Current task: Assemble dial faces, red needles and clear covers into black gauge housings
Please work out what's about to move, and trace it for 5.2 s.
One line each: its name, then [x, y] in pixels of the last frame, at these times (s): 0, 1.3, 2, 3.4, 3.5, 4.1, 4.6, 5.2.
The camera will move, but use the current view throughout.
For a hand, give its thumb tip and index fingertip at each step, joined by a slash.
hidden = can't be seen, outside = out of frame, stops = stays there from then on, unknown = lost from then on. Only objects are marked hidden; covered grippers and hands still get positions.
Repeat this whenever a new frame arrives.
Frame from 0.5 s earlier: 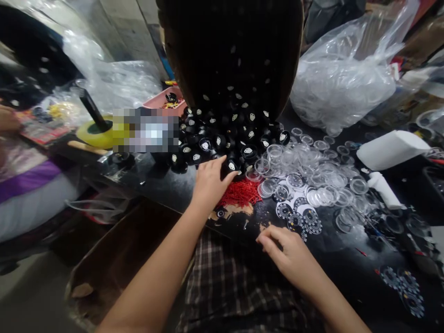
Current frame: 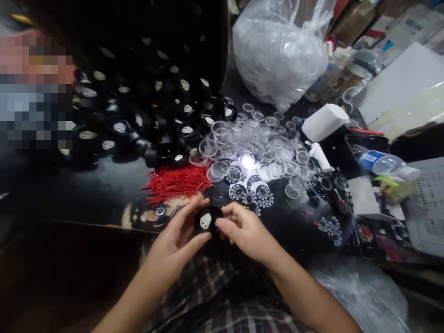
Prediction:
black gauge housing: [207, 220] [225, 218] [191, 220] [209, 217] [209, 218] [212, 220] [223, 220] [235, 223]
black dial face: hidden [226, 220] [189, 221] [211, 219] [213, 219] [219, 219] [224, 219] [236, 223]
red needle: hidden hidden hidden [212, 222] [214, 221] [220, 220] [224, 219] [236, 222]
left hand: [211, 230]/[208, 202] [220, 220]/[222, 204] [188, 221]/[190, 211] [211, 223]/[210, 209] [210, 225]/[210, 211] [205, 220]/[207, 207] [219, 219]/[221, 207] [228, 217]/[234, 211]
right hand: [216, 221]/[218, 219] [229, 212]/[232, 210] [212, 185]/[214, 184] [217, 221]/[219, 230] [217, 223]/[222, 234] [216, 220]/[214, 222] [295, 193]/[290, 185] [306, 185]/[300, 177]

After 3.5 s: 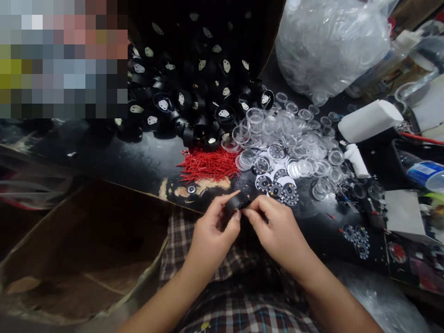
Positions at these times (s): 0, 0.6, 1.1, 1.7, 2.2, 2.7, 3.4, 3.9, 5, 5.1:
black gauge housing: [237, 203] [239, 206] [249, 207] [260, 212] [255, 203] [261, 217] hidden hidden hidden hidden
black gauge housing: hidden hidden hidden hidden hidden hidden hidden [242, 199] [256, 204] [257, 204]
black dial face: [242, 205] [246, 206] [250, 206] [261, 213] [255, 201] hidden hidden hidden hidden hidden
red needle: [244, 207] [247, 207] [249, 206] [260, 212] hidden hidden hidden hidden hidden hidden
clear round cover: hidden hidden hidden [342, 188] [256, 199] hidden hidden hidden hidden hidden
left hand: [239, 210]/[240, 196] [235, 205]/[234, 193] [247, 205]/[246, 194] [254, 206]/[259, 201] [251, 200]/[257, 197] [265, 223]/[266, 202] [179, 164]/[174, 153] [230, 203]/[231, 187] [251, 199]/[254, 190] [253, 203]/[254, 191]
right hand: [247, 209]/[251, 220] [246, 206]/[242, 208] [326, 194]/[320, 185] [338, 188]/[332, 178] [264, 217]/[253, 203] [273, 189]/[266, 209] [227, 214]/[224, 224] [249, 207]/[243, 188] [268, 200]/[260, 193] [264, 200]/[261, 197]

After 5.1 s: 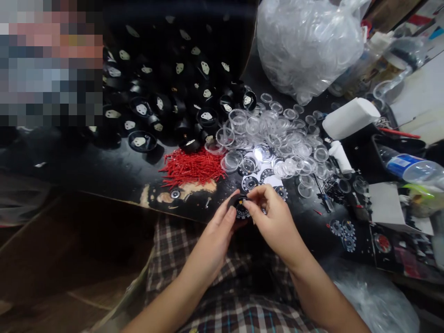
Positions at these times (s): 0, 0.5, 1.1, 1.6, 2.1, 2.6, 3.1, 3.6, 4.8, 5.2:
black gauge housing: [240, 206] [234, 213] [179, 174] [196, 206] [208, 195] [219, 195] [220, 205] [226, 206] [241, 212] [243, 222]
black dial face: [241, 209] [236, 214] [180, 173] [197, 206] [210, 195] [222, 194] hidden hidden hidden hidden
left hand: [236, 205]/[239, 192] [236, 215]/[237, 202] [180, 174]/[175, 164] [195, 207]/[195, 195] [208, 194]/[210, 185] [223, 200]/[222, 186] [226, 211]/[223, 196] [223, 209]/[224, 195] [246, 211]/[247, 197] [251, 226]/[251, 208]
right hand: [247, 202]/[244, 198] [243, 212]/[240, 203] [226, 177]/[214, 170] [230, 190]/[232, 193] [227, 197]/[230, 199] [228, 201]/[228, 207] [230, 208]/[234, 221] [233, 209]/[230, 211] [250, 205]/[242, 198] [253, 196]/[249, 215]

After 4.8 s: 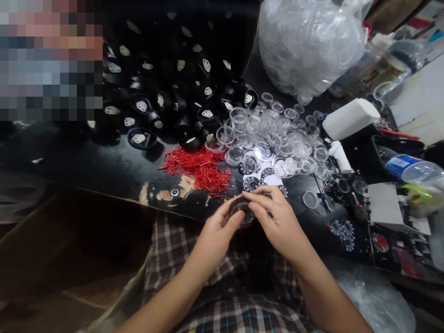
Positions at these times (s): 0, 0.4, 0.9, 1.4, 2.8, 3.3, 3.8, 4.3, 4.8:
black gauge housing: [241, 210] [243, 220] [239, 217] [235, 211] hidden hidden hidden hidden hidden
black gauge housing: [141, 139] [141, 139] [141, 139] [141, 139] [164, 179] [221, 202] [231, 207] [197, 216] [179, 210]
black dial face: hidden hidden hidden hidden [266, 191] [248, 196] [233, 209] [198, 217] [180, 210]
left hand: [246, 209]/[247, 195] [251, 225]/[251, 207] [245, 225]/[246, 207] [240, 215]/[236, 198] [166, 175]/[167, 168] [214, 196]/[225, 193] [227, 209]/[230, 194] [199, 219]/[199, 206] [187, 207]/[185, 195]
right hand: [250, 204]/[242, 197] [253, 194]/[249, 214] [246, 190]/[245, 211] [247, 186]/[242, 204] [264, 196]/[266, 183] [250, 195]/[245, 184] [237, 199]/[242, 201] [223, 201]/[219, 203] [213, 192]/[217, 193]

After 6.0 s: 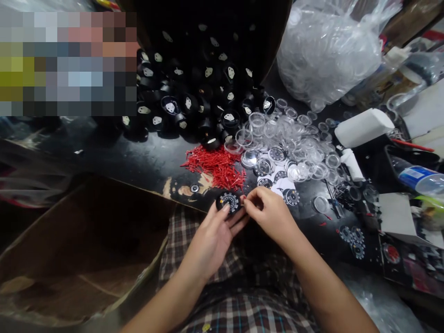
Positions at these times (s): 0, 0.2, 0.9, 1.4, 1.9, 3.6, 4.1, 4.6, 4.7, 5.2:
black gauge housing: [229, 203] [232, 206] [241, 203] [241, 210] [240, 206] [257, 220] hidden hidden hidden hidden
black dial face: [230, 203] [232, 206] [243, 204] hidden hidden hidden hidden hidden hidden hidden
red needle: [242, 198] [244, 200] [245, 208] hidden hidden hidden hidden hidden hidden hidden
left hand: [230, 202]/[233, 194] [231, 206]/[230, 194] [244, 211]/[242, 197] [244, 217]/[243, 202] [243, 214]/[241, 196] [266, 225]/[266, 212] [161, 201]/[157, 183] [220, 147]/[209, 133] [218, 144]/[205, 133] [267, 157]/[265, 133]
right hand: [246, 201]/[247, 206] [249, 203]/[250, 207] [250, 209]/[250, 216] [251, 215]/[252, 227] [253, 212]/[248, 212] [266, 196]/[265, 214] [234, 212]/[231, 219] [270, 237]/[266, 242] [289, 223]/[282, 227] [288, 175]/[309, 153]

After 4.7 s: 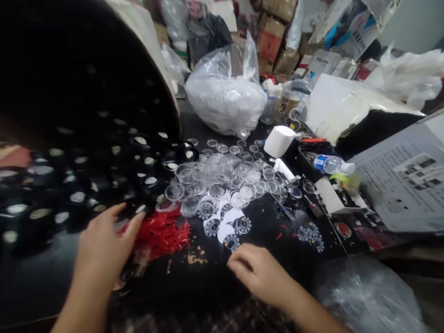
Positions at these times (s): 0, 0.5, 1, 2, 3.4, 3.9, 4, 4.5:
handful of clear round covers: [223, 176] [223, 176] [218, 162] [216, 154] hidden hidden hidden hidden
left hand: [143, 212]/[128, 205] [207, 198]/[196, 178] [216, 191]/[198, 167] [228, 172]/[212, 152] unknown
right hand: [234, 261]/[230, 269] [234, 204]/[245, 176] [231, 157]/[241, 148] [213, 147]/[214, 151] unknown

